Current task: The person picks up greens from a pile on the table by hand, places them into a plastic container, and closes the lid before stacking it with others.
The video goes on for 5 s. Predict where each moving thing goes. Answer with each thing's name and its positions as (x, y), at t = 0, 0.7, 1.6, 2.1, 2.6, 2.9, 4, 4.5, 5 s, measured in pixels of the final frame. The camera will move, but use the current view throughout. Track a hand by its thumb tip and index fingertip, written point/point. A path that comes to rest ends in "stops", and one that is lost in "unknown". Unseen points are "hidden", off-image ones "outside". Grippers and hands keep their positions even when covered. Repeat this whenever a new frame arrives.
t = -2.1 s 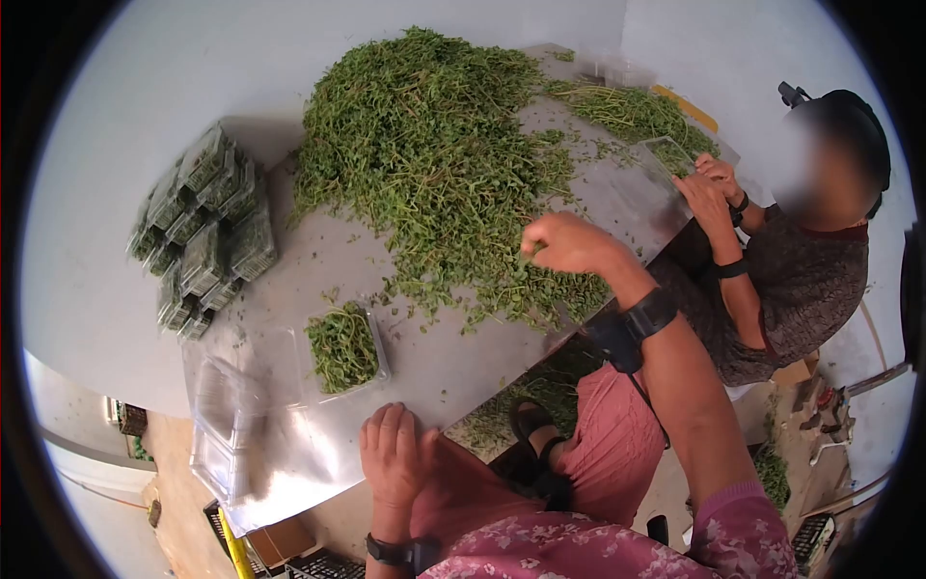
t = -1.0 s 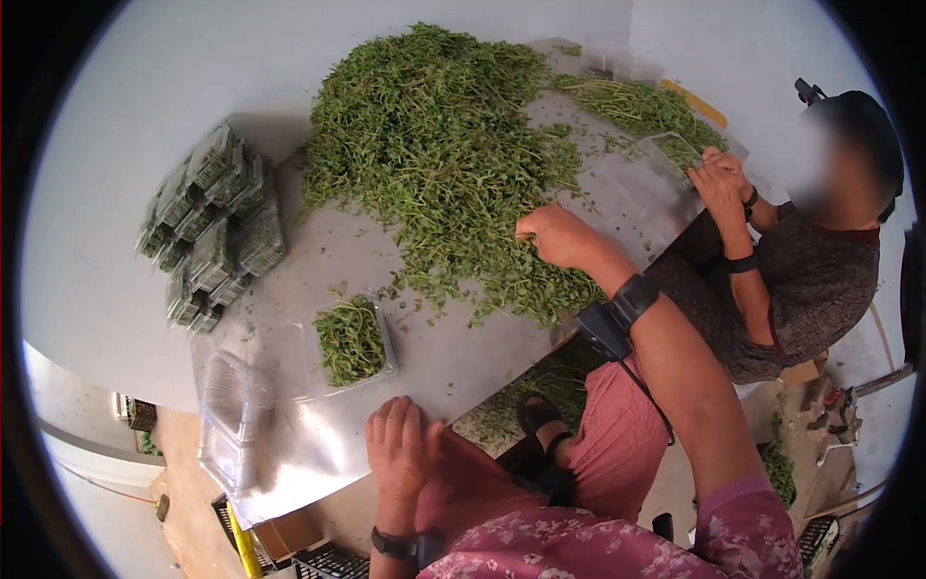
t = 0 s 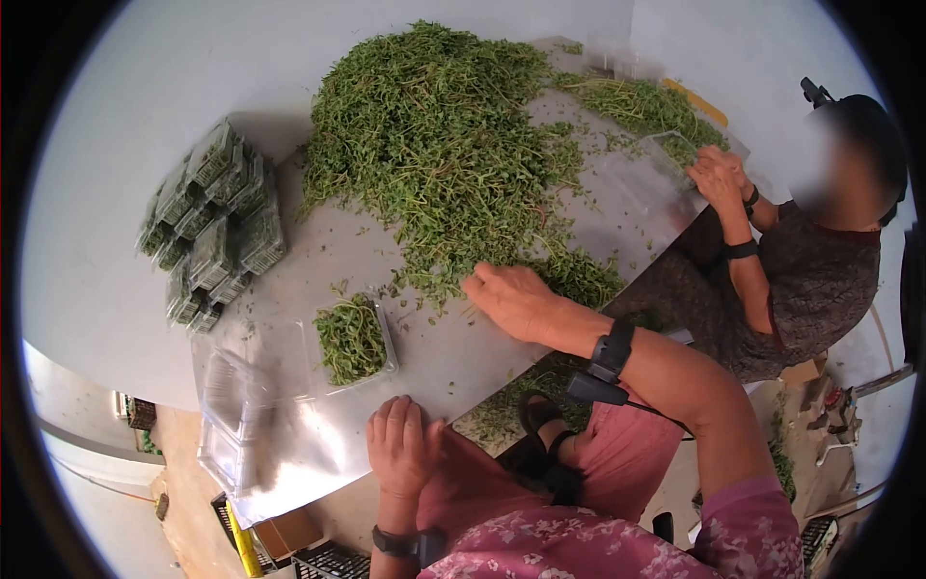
handful of green stems: hidden (549, 234) (558, 235) (565, 220) (540, 232) (561, 208) (560, 208) (552, 221) (543, 213)
right hand: (489, 301)/(482, 293) (546, 240)/(556, 236) (549, 248)/(545, 241) (560, 227)/(553, 222) (539, 242)/(541, 234) (551, 220)/(554, 216) (548, 209)/(549, 212) (540, 226)/(546, 226) (535, 220)/(538, 224)

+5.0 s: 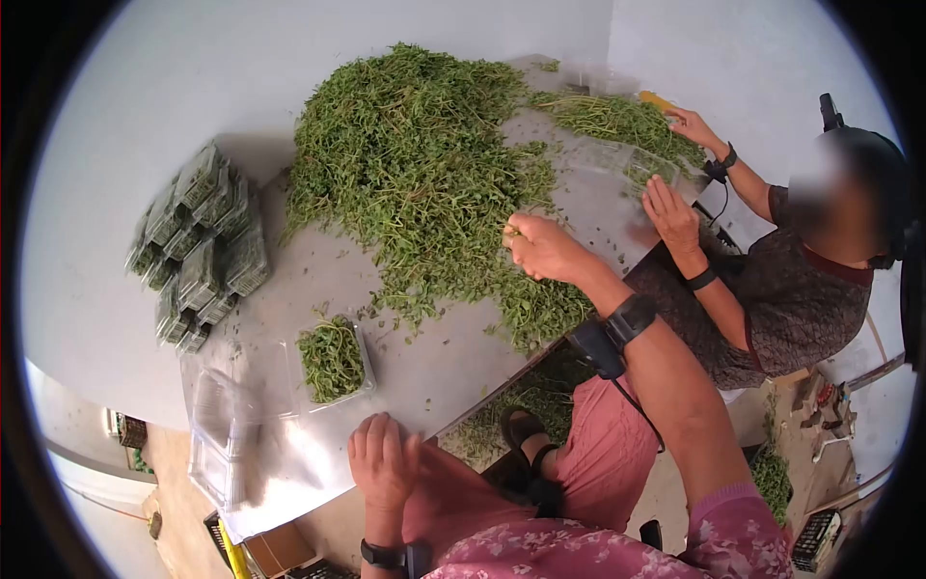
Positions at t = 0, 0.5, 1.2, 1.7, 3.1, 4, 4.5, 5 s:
handful of green stems: (512, 233) hidden hidden (520, 314) hidden (332, 333) (335, 325) (328, 349)
small heap of leaf scraps: (543, 308) (544, 315) (530, 331) (555, 301) hidden hidden hidden hidden
right hand: (504, 240)/(508, 244) (499, 280)/(491, 270) (557, 292)/(550, 283) (544, 318)/(541, 307) (570, 303)/(563, 292) (315, 337)/(318, 341) (317, 338)/(317, 346) (310, 360)/(312, 367)

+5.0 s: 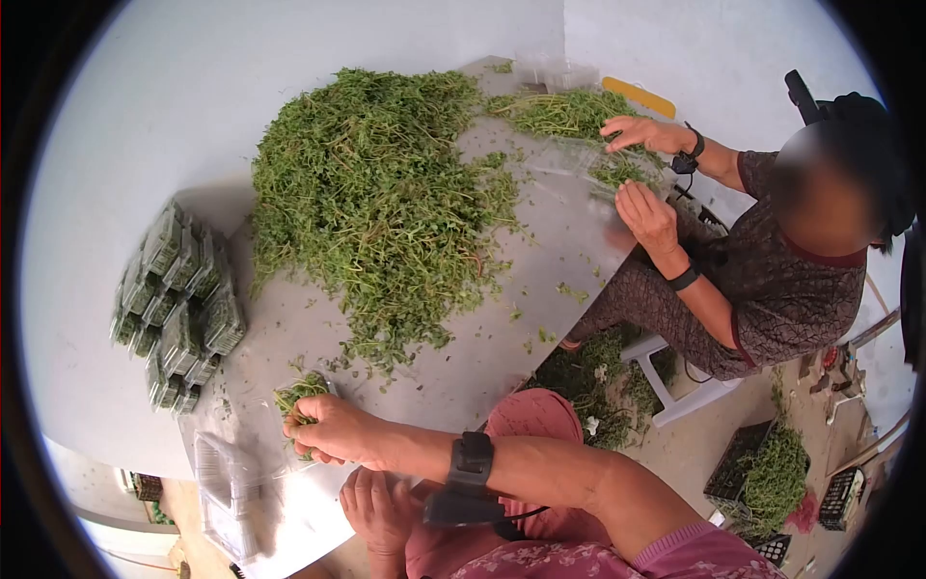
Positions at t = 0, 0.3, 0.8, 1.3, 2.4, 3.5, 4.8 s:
handful of green stems: (299, 417) (298, 419) (303, 388) (305, 377) hidden (276, 413) (306, 397)
left hand: (400, 480)/(379, 472) (399, 482)/(379, 469) (400, 480)/(377, 471) (352, 488)/(336, 480) (317, 391)/(314, 392) (280, 424)/(273, 418) (360, 424)/(323, 403)
right hand: (284, 431)/(288, 436) (282, 434)/(287, 439) (289, 397)/(293, 404) (318, 321)/(293, 358) (296, 359)/(292, 399) (322, 300)/(313, 319) (305, 333)/(306, 342)

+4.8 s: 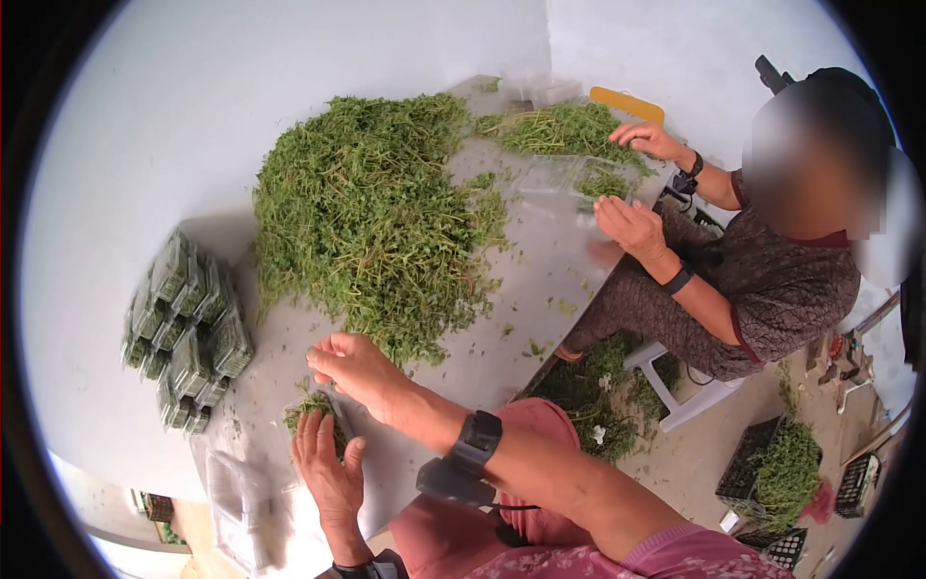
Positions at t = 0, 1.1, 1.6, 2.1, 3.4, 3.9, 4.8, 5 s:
left hand: (362, 438)/(327, 419) (370, 444)/(336, 422) (365, 446)/(335, 422) (362, 446)/(323, 425) (366, 451)/(337, 435) stops
right hand: (307, 354)/(309, 363) (304, 360)/(308, 369) (304, 358)/(308, 368) (303, 361)/(306, 371) (302, 368)/(305, 377) (302, 375)/(305, 383) (298, 380)/(305, 390) (298, 383)/(303, 392)

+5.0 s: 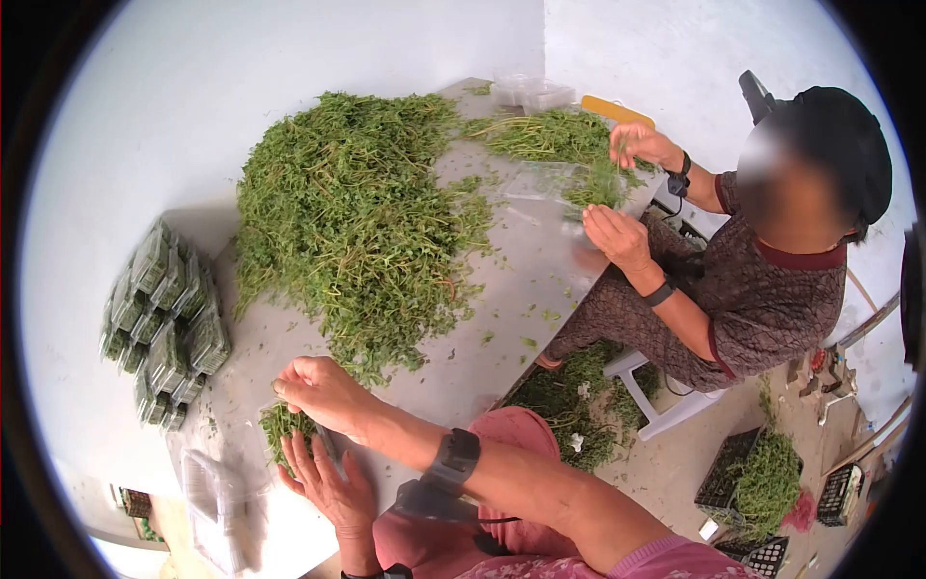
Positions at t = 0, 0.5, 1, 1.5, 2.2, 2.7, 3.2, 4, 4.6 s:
right hand: (274, 385)/(279, 395) (275, 391)/(281, 399) (273, 393)/(279, 400) (276, 398)/(280, 406) (275, 406)/(283, 411) (275, 410)/(283, 415) (273, 417)/(285, 422) (276, 426)/(286, 432) (276, 432)/(283, 434)

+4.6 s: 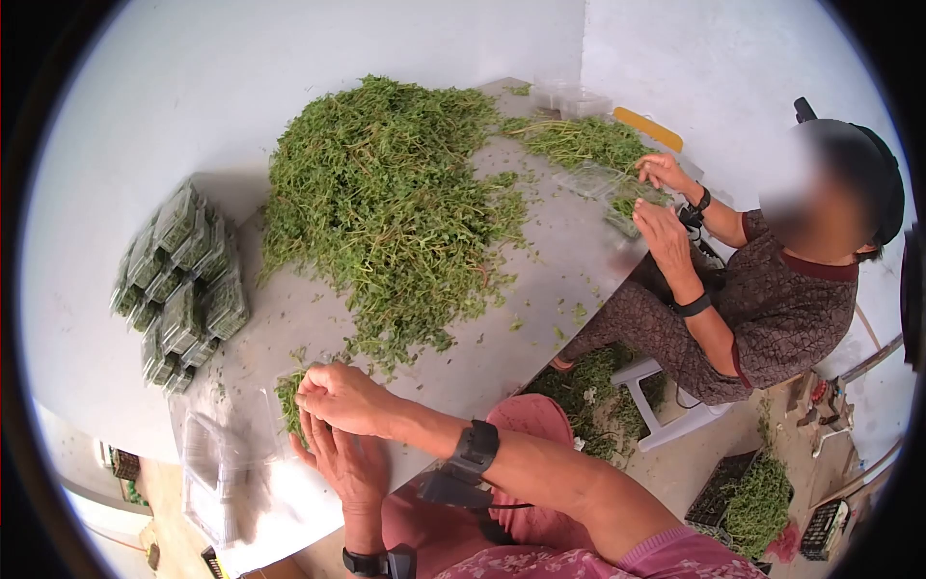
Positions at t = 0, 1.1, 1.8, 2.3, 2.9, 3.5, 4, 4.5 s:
right hand: (299, 397)/(304, 401) (299, 403)/(306, 408) (331, 317)/(336, 306) (369, 349)/(353, 343) (370, 296)/(356, 265) (406, 241)/(399, 238) (439, 283)/(440, 275) (422, 332)/(427, 324)

